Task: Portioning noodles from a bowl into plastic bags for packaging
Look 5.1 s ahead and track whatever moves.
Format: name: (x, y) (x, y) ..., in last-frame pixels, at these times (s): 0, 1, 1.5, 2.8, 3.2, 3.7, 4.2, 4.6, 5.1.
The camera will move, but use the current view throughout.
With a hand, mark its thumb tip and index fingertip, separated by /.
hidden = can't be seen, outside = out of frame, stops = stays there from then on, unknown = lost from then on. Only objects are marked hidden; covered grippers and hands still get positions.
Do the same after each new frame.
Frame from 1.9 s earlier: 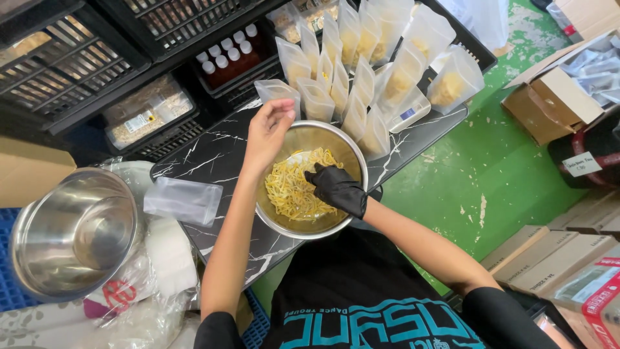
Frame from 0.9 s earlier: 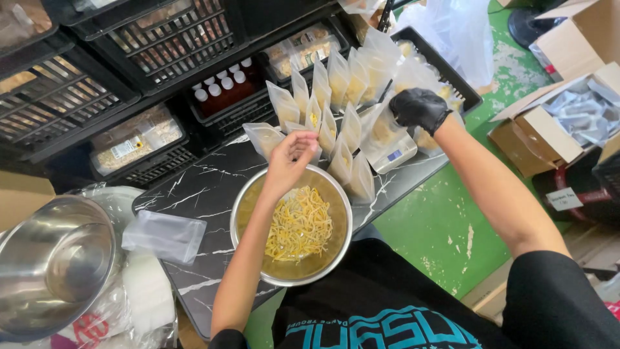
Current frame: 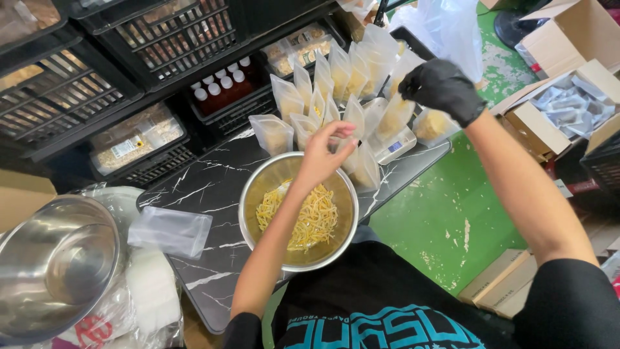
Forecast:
left hand: (356, 144)/(356, 129) (328, 162)/(324, 137) (397, 147)/(396, 88) (401, 132)/(392, 74) (391, 132)/(385, 63) (271, 162)/(235, 109) (260, 209)/(248, 180) (256, 212)/(244, 187) (303, 160)/(298, 136)
right hand: (403, 94)/(398, 89) (389, 121)/(378, 107) (396, 113)/(397, 108) (389, 109)/(397, 102) (401, 95)/(411, 88) (332, 160)/(337, 147) (301, 225)/(289, 196) (297, 210)/(302, 205) (363, 141)/(360, 138)

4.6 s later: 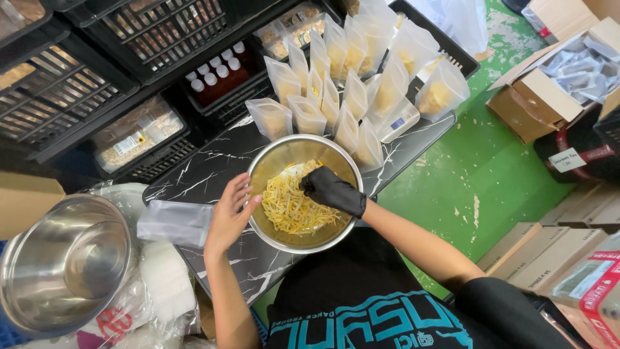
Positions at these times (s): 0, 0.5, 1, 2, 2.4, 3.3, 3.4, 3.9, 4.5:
left hand: (260, 198)/(247, 174) (303, 142)/(296, 118) (400, 112)/(394, 37) (403, 101)/(395, 31) (404, 103)/(397, 31) (403, 108)/(401, 37) (402, 109)/(399, 37) (348, 98)/(334, 68) (256, 182)/(259, 193)
right hand: (302, 195)/(307, 189) (362, 116)/(359, 114) (420, 48)/(422, 49) (400, 55)/(414, 62) (419, 42)/(435, 56) (408, 60)/(403, 59) (420, 53)/(407, 52) (373, 108)/(369, 107) (304, 203)/(304, 196)

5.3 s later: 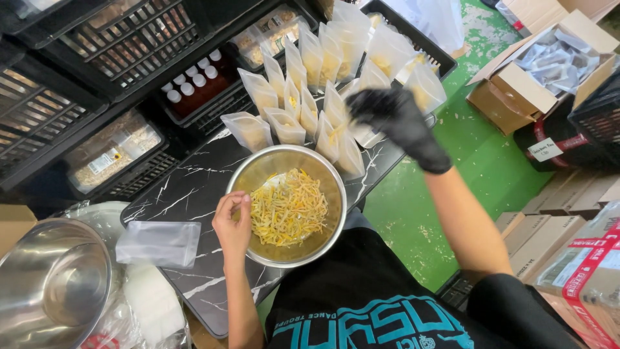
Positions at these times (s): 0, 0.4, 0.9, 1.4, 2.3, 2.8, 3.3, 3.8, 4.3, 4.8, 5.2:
left hand: (246, 196)/(247, 205) (248, 196)/(252, 200) (246, 197)/(249, 200) (245, 201)/(249, 203) (247, 208)/(248, 209) (241, 209)/(243, 210) (238, 213)/(240, 214) stops
right hand: (349, 122)/(346, 115) (395, 52)/(398, 45) (400, 49)/(404, 42) (393, 62)/(392, 48) (395, 55)/(394, 37) (348, 108)/(334, 84) (388, 76)/(383, 58) (369, 80)/(378, 74) (402, 39)/(394, 36) (352, 105)/(346, 90) (374, 103)/(373, 82)

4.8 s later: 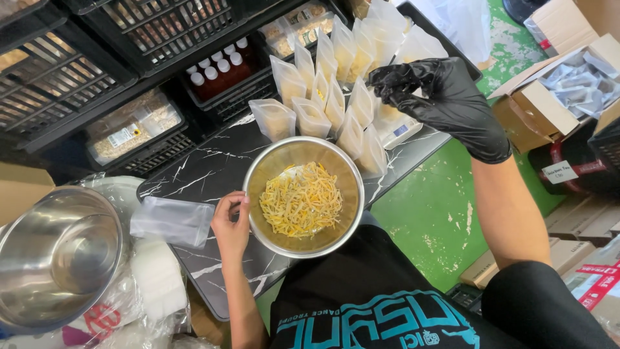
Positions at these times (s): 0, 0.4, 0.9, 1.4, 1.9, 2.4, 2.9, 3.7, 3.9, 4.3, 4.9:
translucent pouch filled with noodles: (389, 111) (389, 111) (389, 111) (389, 111) (389, 111) (389, 111) (389, 111) (389, 111) (389, 111) (395, 93) (400, 96)
left hand: (245, 200)/(249, 201) (248, 198)/(250, 203) (253, 197)/(253, 201) (252, 205)/(254, 207) (252, 202)/(256, 203) (251, 198)/(254, 199) (248, 199)/(252, 202) (316, 162)/(310, 136) (369, 143)/(355, 90) (404, 119)/(397, 51) (404, 120)/(404, 62)
right hand: (383, 100)/(379, 84) (403, 101)/(405, 80) (304, 183)/(300, 168) (310, 180)/(314, 175) (416, 79)/(413, 75) (418, 67)/(421, 69) (425, 67)/(425, 69) (454, 130)/(455, 126) (449, 149)/(448, 146) (439, 171)/(438, 163) (431, 187)/(426, 182)

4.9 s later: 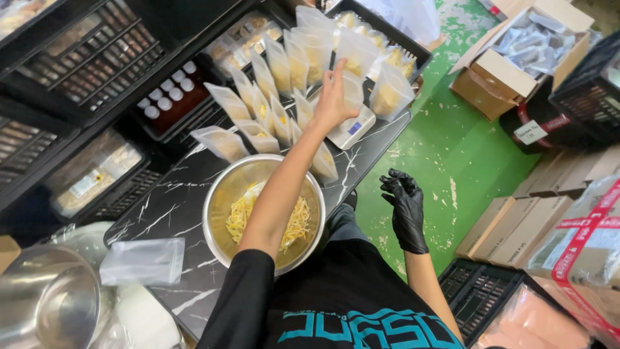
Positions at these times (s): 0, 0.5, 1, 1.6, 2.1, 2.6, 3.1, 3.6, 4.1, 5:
translucent pouch filled with noodles: (351, 93) (333, 71) (138, 182) (171, 189) stops
frosted plastic zip pouch: (143, 262) (143, 262) (143, 262) (143, 262) (167, 268) (187, 280) (197, 285) (194, 291) (202, 288) outside
left hand: (359, 116)/(345, 60) (329, 78)/(271, 15) (155, 190)/(104, 147) (172, 263)/(144, 208) (191, 282)/(175, 244) (210, 263)/(185, 234) (211, 270)/(195, 234) (201, 278)/(193, 232) (217, 269)/(199, 228) outside/(293, 302)
right hand: (394, 178)/(390, 173) (391, 178)/(388, 173) (357, 170)/(359, 160) (343, 172)/(345, 168) (267, 204)/(263, 186) (274, 241)/(256, 220) (272, 223)/(257, 207) (280, 209)/(272, 197) (295, 183)/(284, 173) (345, 157)/(345, 153)

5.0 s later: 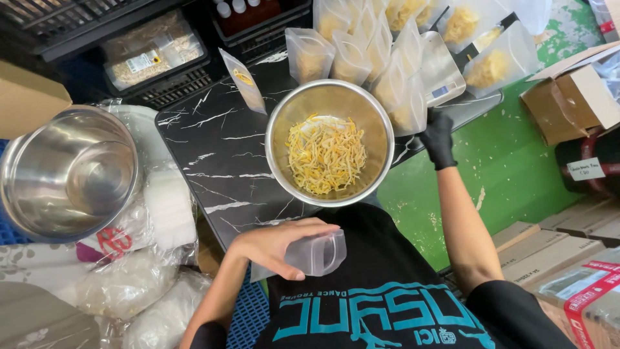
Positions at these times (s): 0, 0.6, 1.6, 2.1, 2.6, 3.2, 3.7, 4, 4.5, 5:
frosted plastic zip pouch: (305, 255) (301, 248) (258, 192) (275, 215) (357, 302) (296, 170) (311, 139) (326, 126) (323, 128) (308, 129)
handful of yellow noodles: hidden hidden hidden hidden (333, 148) (342, 141) (349, 115) (353, 104) (344, 111) (352, 114)
left hand: (303, 280)/(338, 228) (308, 265)/(332, 213) (221, 200)/(251, 133) (258, 225)/(274, 164) (338, 337)/(408, 264) (317, 203)/(313, 141) (334, 164)/(314, 103) (344, 152)/(320, 94) (343, 150)/(316, 96) (336, 154)/(326, 93)
right hand: (411, 118)/(412, 113) (475, 76)/(481, 64) (329, 119)/(326, 106) (333, 149)/(323, 137) (340, 163)/(320, 134) (344, 150)/(329, 136) (340, 135)/(329, 103) (351, 130)/(339, 93) (346, 103)/(340, 92) (362, 123)/(360, 94)

